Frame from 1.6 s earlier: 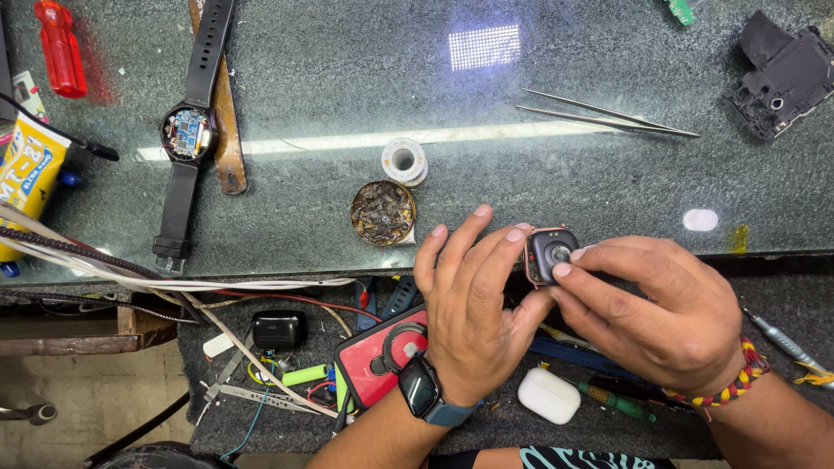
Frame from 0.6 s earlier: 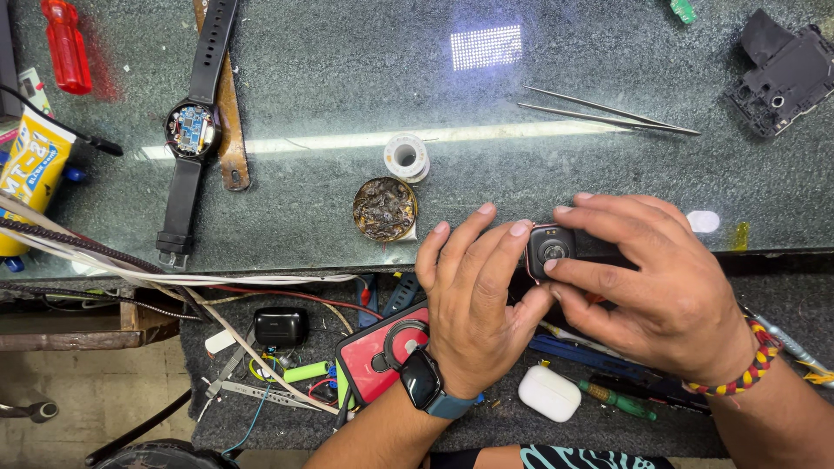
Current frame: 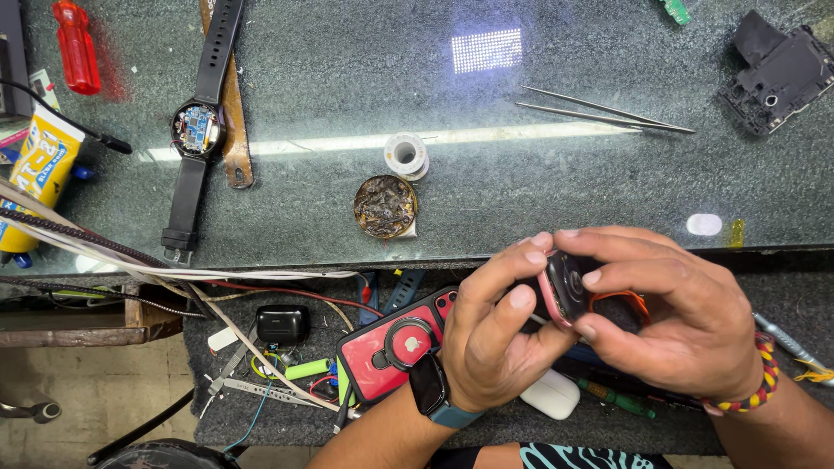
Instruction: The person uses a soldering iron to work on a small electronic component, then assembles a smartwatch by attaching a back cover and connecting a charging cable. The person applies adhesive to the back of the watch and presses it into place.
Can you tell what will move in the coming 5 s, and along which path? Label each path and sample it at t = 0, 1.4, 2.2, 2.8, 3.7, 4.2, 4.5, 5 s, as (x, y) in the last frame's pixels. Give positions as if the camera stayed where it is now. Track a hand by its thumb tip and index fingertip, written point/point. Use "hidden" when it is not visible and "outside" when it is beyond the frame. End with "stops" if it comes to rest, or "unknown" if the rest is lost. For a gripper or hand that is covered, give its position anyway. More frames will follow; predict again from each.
pink smartwatch body: (556, 290) (565, 297) (558, 312) (561, 311) (562, 312) (558, 296) (554, 308) (566, 308)
black smartwatch back cover: (568, 285) (587, 280) (574, 305) (573, 307) (572, 315) (578, 304) (573, 310) (593, 302)
left hand: (584, 310)/(527, 290) (581, 319)/(525, 287) (588, 331)/(526, 306) (589, 335)/(531, 308) (539, 357)/(540, 299) (548, 336)/(523, 251) (548, 350)/(521, 259) (555, 355)/(514, 260)
right hand: (580, 324)/(597, 280) (627, 309)/(611, 274) (588, 344)/(599, 303) (591, 346)/(593, 307) (555, 356)/(589, 312) (578, 337)/(643, 295) (585, 346)/(604, 296) (626, 339)/(604, 282)

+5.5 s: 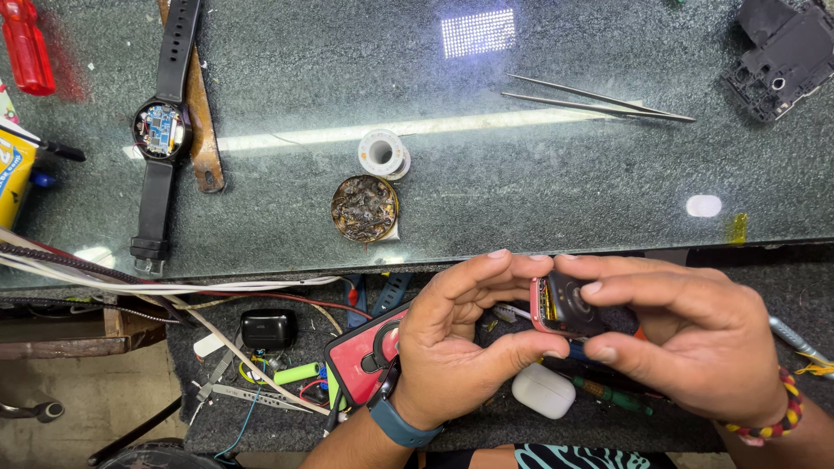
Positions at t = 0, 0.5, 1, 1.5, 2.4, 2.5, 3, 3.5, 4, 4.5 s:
pink smartwatch body: (550, 306) (556, 302) (557, 304) (548, 305) (557, 307) (559, 309) (581, 318) (576, 322) (567, 311) (569, 325)
black smartwatch back cover: (575, 304) (587, 296) (590, 298) (565, 304) (567, 315) (566, 317) (582, 328) (577, 331) (572, 320) (580, 325)
left hand: (551, 354)/(502, 264) (550, 347)/(507, 267) (558, 347)/(518, 272) (556, 350)/(512, 273) (548, 355)/(528, 291) (547, 353)/(532, 299) (546, 349)/(539, 330) (551, 348)/(544, 331) (561, 347)/(547, 305) (576, 369)/(545, 296)
right hand: (594, 345)/(589, 291) (622, 326)/(605, 279) (624, 330)/(601, 280) (588, 337)/(581, 295) (579, 337)/(582, 311) (584, 338)/(584, 311) (588, 338)/(619, 314) (598, 340)/(604, 310) (602, 329)/(603, 298) (600, 327)/(593, 304)

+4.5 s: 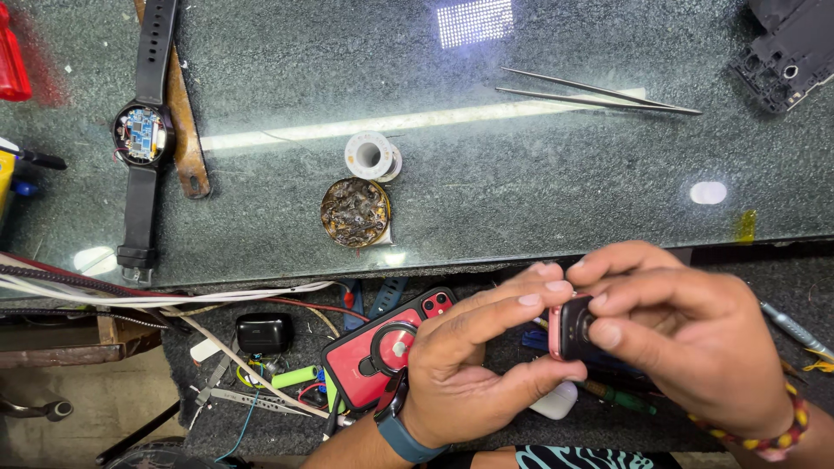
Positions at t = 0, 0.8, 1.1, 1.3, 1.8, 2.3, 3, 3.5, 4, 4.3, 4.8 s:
pink smartwatch body: (568, 328) (559, 344) (549, 320) (539, 310) (560, 330) (579, 329) (550, 338) (564, 366) (596, 375) (592, 370) (586, 377)
black smartwatch back cover: (580, 328) (568, 342) (559, 319) (551, 316) (563, 338) (555, 339) (545, 341) (562, 361) (590, 363) (587, 358) (586, 367)
left hand: (577, 375)/(542, 302) (569, 383)/(537, 317) (556, 364)/(527, 297) (535, 350)/(499, 282) (531, 347)/(492, 309) (547, 349)/(508, 318) (522, 342)/(490, 291) (543, 348)/(547, 327) (569, 384)/(562, 357) (575, 385)/(563, 357) (575, 390)/(572, 366)
right hand: (601, 328)/(594, 305) (584, 368)/(576, 338) (566, 349)/(562, 317) (556, 347)/(553, 324) (585, 341)/(580, 309) (595, 335)/(598, 309) (611, 318)/(585, 300) (595, 379)/(582, 353) (610, 377)/(605, 349) (592, 378)/(605, 344) (593, 379)/(607, 366)

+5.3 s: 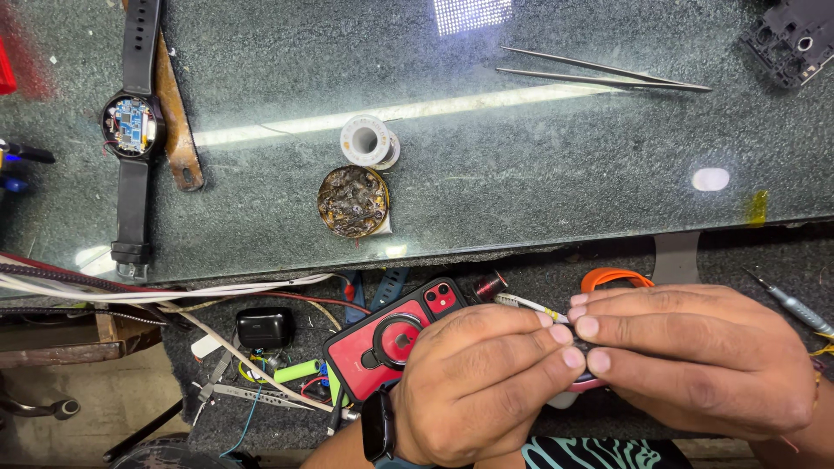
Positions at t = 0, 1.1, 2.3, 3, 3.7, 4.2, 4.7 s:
pink smartwatch body: (584, 365) (582, 332) (604, 319) (597, 356) (601, 388) (602, 384) (601, 312)
black smartwatch back cover: (582, 352) (587, 341) (613, 326) (599, 354) (604, 379) (603, 376) (606, 322)
left hand: (567, 387)/(574, 360) (558, 358)/(558, 327) (599, 382)/(594, 348) (568, 396)/(586, 371) (592, 422)/(583, 382) (580, 419)/(588, 392) (578, 363)/(565, 309)
right hand: (584, 353)/(599, 344) (594, 343)/(597, 299) (625, 318)/(606, 298) (597, 334)/(572, 335) (592, 353)/(567, 364) (592, 352)/(567, 347) (619, 325)/(611, 292)

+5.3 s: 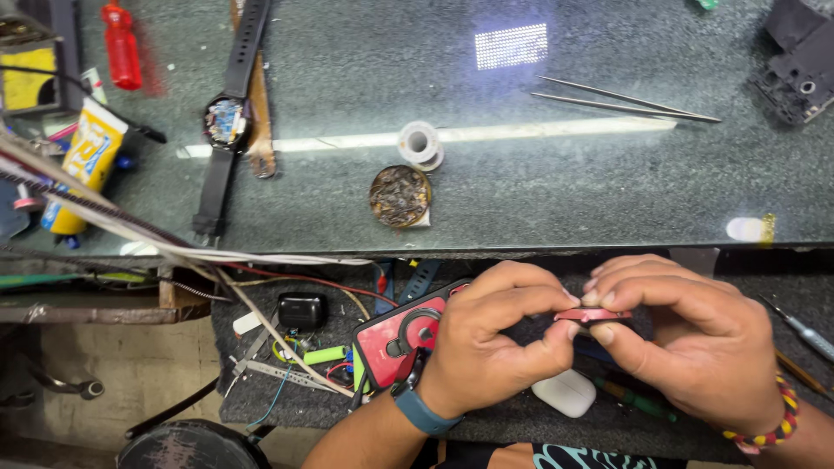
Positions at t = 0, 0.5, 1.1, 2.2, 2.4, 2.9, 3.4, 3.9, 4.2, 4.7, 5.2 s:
pink smartwatch body: (590, 314) (599, 293) (555, 319) (344, 284) (333, 284) (319, 318) (318, 302) (331, 297) (331, 299) (334, 296) (337, 293)
black smartwatch back cover: (592, 322) (599, 302) hidden (351, 292) (342, 292) (332, 321) (331, 300) (343, 296) stops
black charging cable: (147, 132) (147, 132) (147, 132) (382, 355) (358, 315) (343, 310) (346, 267) (356, 263) (356, 264) (360, 264) (361, 274)
left hand: (572, 333)/(565, 311) (581, 329)/(578, 286) (549, 335)/(549, 306) (353, 304)/(338, 267) (346, 313)/(334, 266) (349, 342)/(290, 312) (348, 314)/(286, 302) (366, 315)/(312, 298) (367, 320)/(313, 299) (362, 314)/(314, 287) (366, 307)/(331, 281)
right hand: (599, 334)/(604, 304) (607, 305)/(603, 279) (594, 347)/(577, 300) (395, 338)/(380, 298) (390, 298)/(393, 259) (356, 290)/(351, 222) (367, 289)/(352, 260) (377, 288)/(364, 260) (379, 289)/(364, 262) (388, 288)/(374, 255) (376, 307)/(332, 254)

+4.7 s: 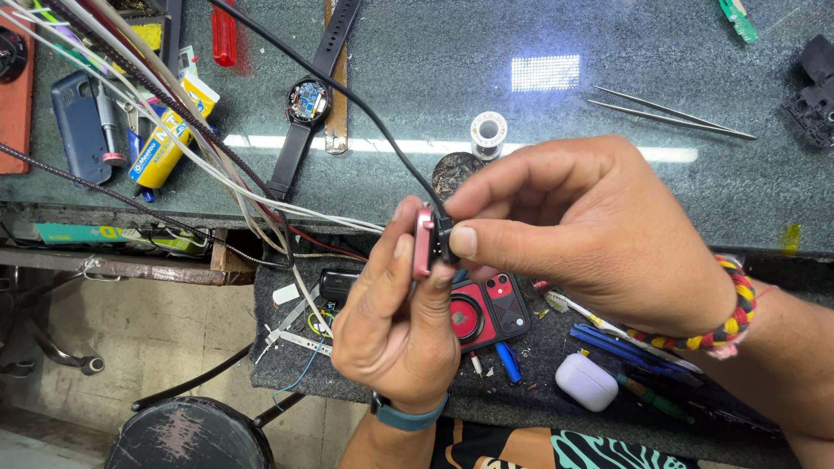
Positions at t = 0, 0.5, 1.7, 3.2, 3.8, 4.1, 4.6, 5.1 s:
pink smartwatch body: (424, 244) (428, 240) (426, 243) (435, 307) (418, 283) (377, 277) (432, 312) (360, 266)
black smartwatch back cover: (434, 244) (437, 243) (434, 247) (445, 307) (425, 288) (384, 281) (368, 274) (352, 266)
black charging cable: (443, 224) (445, 231) (272, 98) (272, 98) (272, 98) (272, 98) (353, 150) (466, 222)
left hand: (443, 264)/(410, 231) (446, 260)/(419, 232) (438, 269)/(411, 234) (434, 337)/(412, 306) (424, 308)/(405, 281) (382, 296)/(359, 276) (445, 320)/(436, 333) (373, 281)/(342, 269)
right hand: (476, 238)/(462, 213) (467, 251)/(433, 203) (449, 251)/(424, 214) (453, 316)/(440, 290) (423, 288)/(407, 277) (368, 219)/(354, 198) (221, 34)/(250, 50) (449, 256)/(431, 276)

